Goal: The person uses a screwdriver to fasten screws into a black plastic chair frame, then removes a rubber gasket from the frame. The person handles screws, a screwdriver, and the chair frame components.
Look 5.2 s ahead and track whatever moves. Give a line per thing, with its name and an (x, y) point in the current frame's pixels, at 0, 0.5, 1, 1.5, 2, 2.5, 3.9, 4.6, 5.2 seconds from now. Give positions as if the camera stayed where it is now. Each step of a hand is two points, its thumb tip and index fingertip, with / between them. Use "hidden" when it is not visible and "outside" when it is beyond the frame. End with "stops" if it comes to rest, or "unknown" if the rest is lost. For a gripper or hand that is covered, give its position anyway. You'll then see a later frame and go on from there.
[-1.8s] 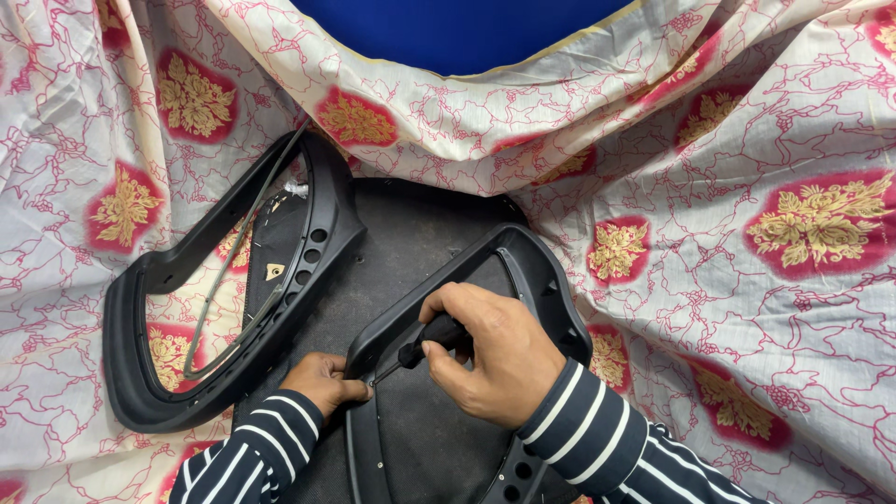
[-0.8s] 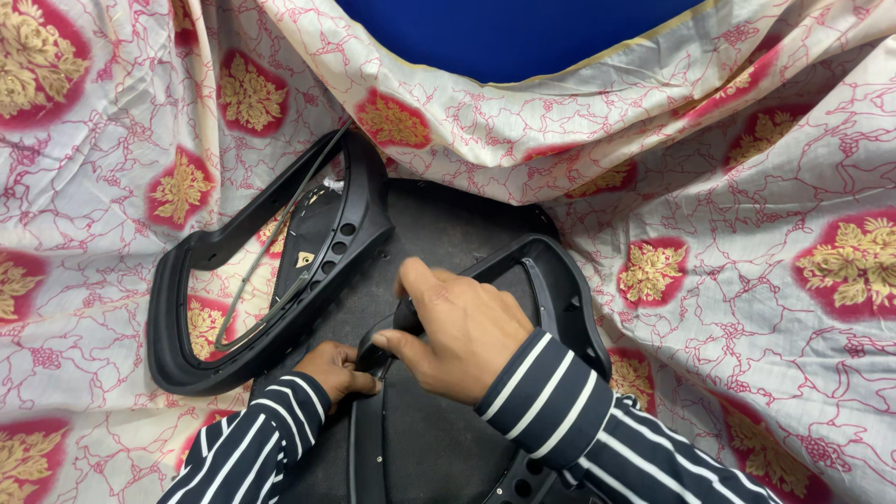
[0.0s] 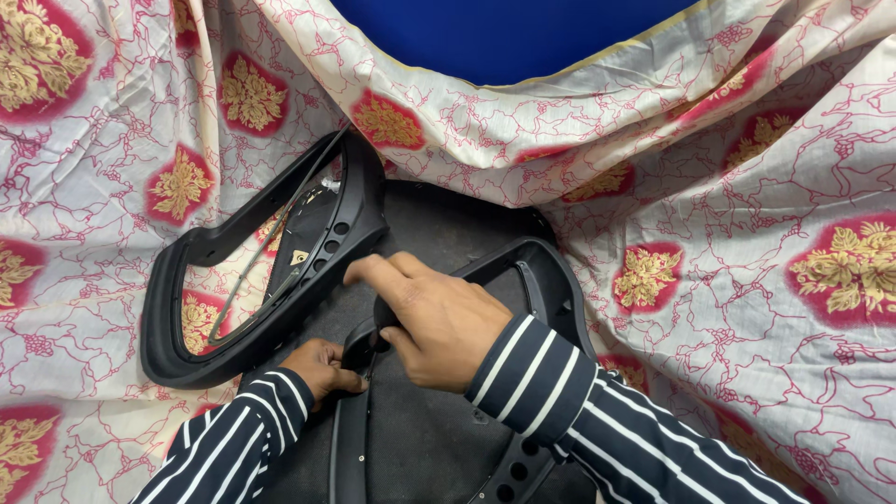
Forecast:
black-handled screwdriver: (384, 322) (390, 316) (390, 315) (376, 326) (397, 322) (375, 351) (400, 337) (398, 322) (371, 341)
black plastic armrest frame: (469, 272) (488, 267) (492, 263) (485, 269) (521, 269) (520, 275) (533, 273) (533, 268) (514, 263)
left hand: (366, 381)/(358, 381) (364, 382)/(359, 380) (367, 380)/(364, 378) (367, 381)/(363, 382) (370, 386)/(370, 382) (379, 389)/(379, 377) (380, 393)/(379, 382) (376, 388)/(376, 379) (372, 384)/(377, 374)
right hand: (378, 337)/(356, 277) (383, 338)/(426, 309) (372, 335)/(402, 293) (355, 344)/(364, 299) (384, 334)/(425, 302) (381, 359)/(361, 306) (394, 343)/(413, 298) (382, 334)/(439, 311) (370, 352)/(352, 298)

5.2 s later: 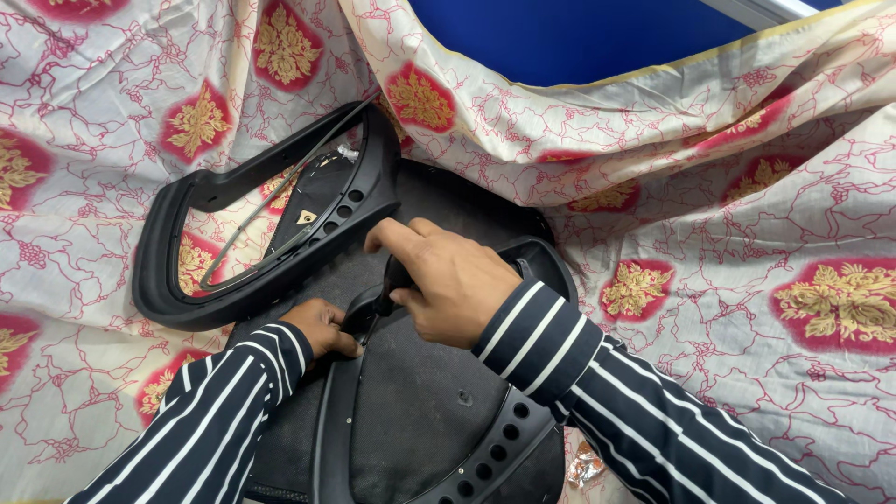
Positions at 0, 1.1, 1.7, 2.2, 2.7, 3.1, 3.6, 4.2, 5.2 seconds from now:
black-handled screwdriver: (392, 286) (473, 278) (485, 310) (449, 337) (451, 335) (453, 334) (453, 334) (453, 334) (482, 366)
black plastic armrest frame: (515, 253) (446, 277) (455, 270) (455, 270) (455, 270) (455, 270) (455, 270) (475, 258) (480, 263)
small metal screws: hidden hidden hidden (332, 310) (341, 304) (326, 316) (335, 342) hidden hidden
left hand: (356, 349)/(361, 341) (355, 346)/(352, 339) (303, 313)/(295, 324) (290, 261)/(336, 259) (302, 245)/(362, 249) (310, 258)/(374, 276) (343, 288)/(357, 308) (408, 272)/(364, 266) (417, 294)/(374, 300)
right hand: (384, 299)/(375, 247) (482, 246)/(516, 245) (504, 329)/(525, 308) (449, 370)/(479, 349) (363, 310)/(371, 301) (336, 335)/(348, 333) (303, 349)/(309, 335) (452, 355)/(482, 337) (457, 378)/(457, 388)

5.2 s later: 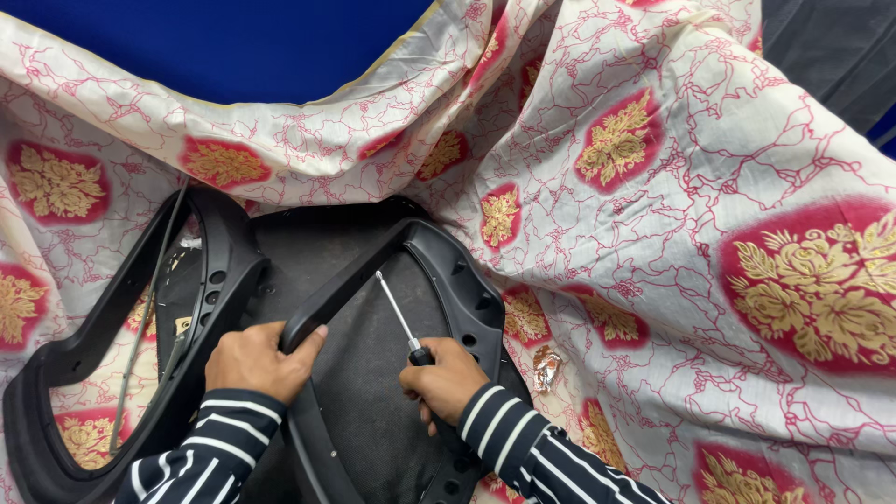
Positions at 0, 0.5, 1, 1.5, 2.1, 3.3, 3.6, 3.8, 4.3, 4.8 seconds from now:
black-handled screwdriver: (417, 351) (474, 349) (528, 347) (512, 331) (622, 328) (534, 330) (534, 330) (529, 358) (514, 346) (524, 334)
black plastic armrest frame: (356, 273) (461, 252) (495, 253) (493, 239) (575, 235) (546, 205) stops
left hand: (323, 331)/(291, 360) (428, 255)/(403, 260) (499, 273)/(470, 262) (514, 266)/(475, 258) (528, 321)/(496, 317) (444, 401)/(414, 388) (410, 402)/(381, 390) (402, 401)/(372, 392) (389, 408)/(364, 393) (378, 404)/(357, 387)
right hand: (395, 377)/(406, 382) (434, 390)/(442, 356) (505, 368)/(501, 341) (489, 342)/(514, 305) (592, 306)/(614, 290) (557, 383)/(556, 339) (553, 383)/(553, 344) (542, 397)/(544, 355) (530, 376)/(523, 341) (519, 353)/(536, 338)

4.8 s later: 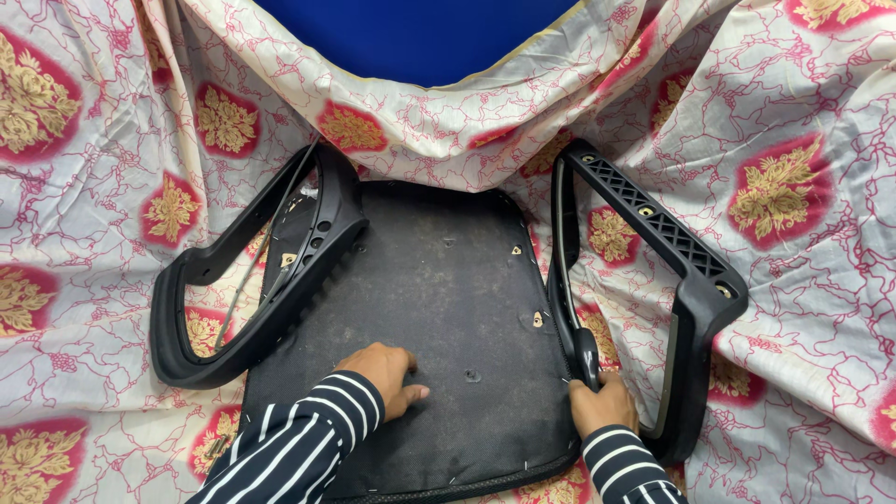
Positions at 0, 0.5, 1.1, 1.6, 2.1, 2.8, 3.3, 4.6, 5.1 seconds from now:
black-handled screwdriver: (589, 364) (503, 337) (453, 339) (453, 337) (451, 338) (445, 338) (445, 337) (432, 265) (531, 277)
black plastic armrest frame: (304, 272) (304, 272) (304, 272) (304, 272) (304, 272) (281, 282) (292, 279) (380, 309) (481, 316)
gray curved gasket strip: (256, 256) (256, 256) (256, 256) (256, 256) (256, 256) (256, 256) (248, 235) (263, 197) (290, 339)
left hand: (426, 393)/(410, 370) (418, 392)/(394, 385) (415, 389)/(392, 394) (408, 386)/(395, 390) (322, 346)/(335, 345) (289, 332)/(253, 319) (302, 324)/(268, 315) (239, 176)/(240, 213) (226, 163)/(254, 197)
right hand: (579, 383)/(602, 372) (493, 354)/(506, 353) (447, 357)/(458, 360) (445, 353)/(460, 359) (443, 354)/(460, 360) (436, 352)/(447, 359) (436, 354)/(451, 363) (403, 272)/(402, 290) (500, 281)/(505, 293)

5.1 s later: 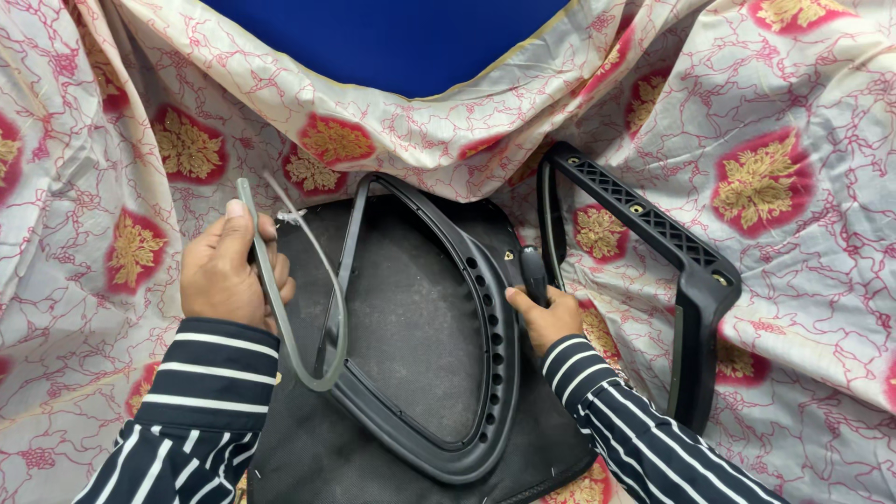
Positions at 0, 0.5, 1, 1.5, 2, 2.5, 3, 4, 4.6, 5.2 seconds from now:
black-handled screwdriver: (536, 284) (515, 300) (503, 288) (500, 284) (489, 286) (484, 285) (482, 290) (478, 294) (469, 317) (477, 322)
black plastic armrest frame: (494, 329) (497, 351) (509, 348) (501, 348) (498, 355) (497, 350) (501, 356) (501, 359) (500, 370) (501, 373)
gray curved gasket strip: (316, 382) (445, 425) (507, 455) (504, 451) (491, 446) (488, 440) (481, 441) (480, 447) (478, 449) (483, 455)
left hand: (236, 202)/(269, 236) (312, 241)/(352, 269) (355, 332)/(379, 354) (338, 332)/(324, 346) (346, 334)/(320, 352) (368, 359)/(318, 355) (354, 351)/(315, 357) (355, 357)/(318, 359) (351, 358)/(315, 359) (351, 369)/(310, 369)
right hand: (509, 292)/(513, 302) (503, 269)/(478, 279) (493, 308)/(497, 316) (494, 294)/(497, 303) (488, 304)/(496, 297) (483, 302)/(488, 277) (481, 307)/(484, 286) (480, 312)/(482, 291) (491, 336)/(483, 292) (484, 341)/(478, 301)

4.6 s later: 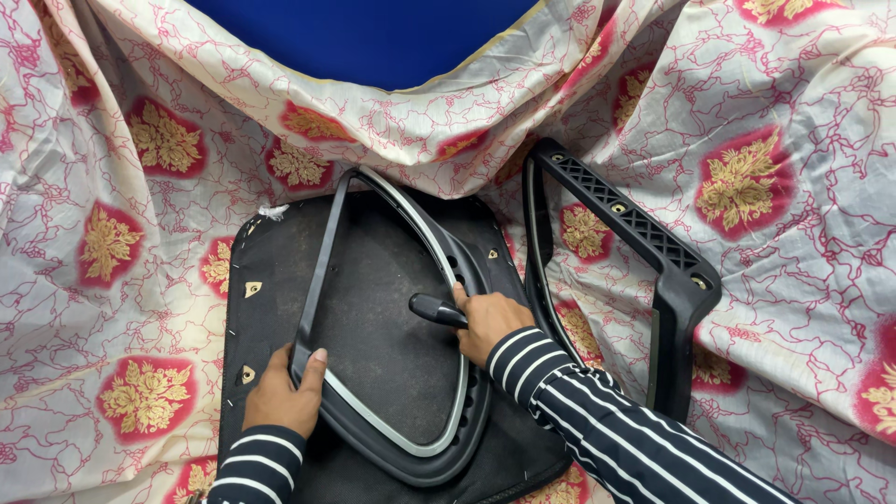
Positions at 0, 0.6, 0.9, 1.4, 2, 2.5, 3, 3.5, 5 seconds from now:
black-handled screwdriver: (442, 312) (451, 317) (445, 321) (447, 316) (445, 317) (437, 293) (412, 260) (389, 239) (434, 300)
black plastic armrest frame: (473, 367) (473, 371) (473, 377) (471, 374) (468, 367) (469, 354) (467, 328) (461, 317) (471, 356)
right hand: (464, 332)/(459, 287) (456, 337)/(453, 296) (457, 339)/(455, 294) (454, 339)/(453, 290) (453, 341)/(447, 287) (451, 312)/(442, 277) (432, 275)/(416, 218) (412, 249)/(384, 195) (449, 316)/(448, 267)

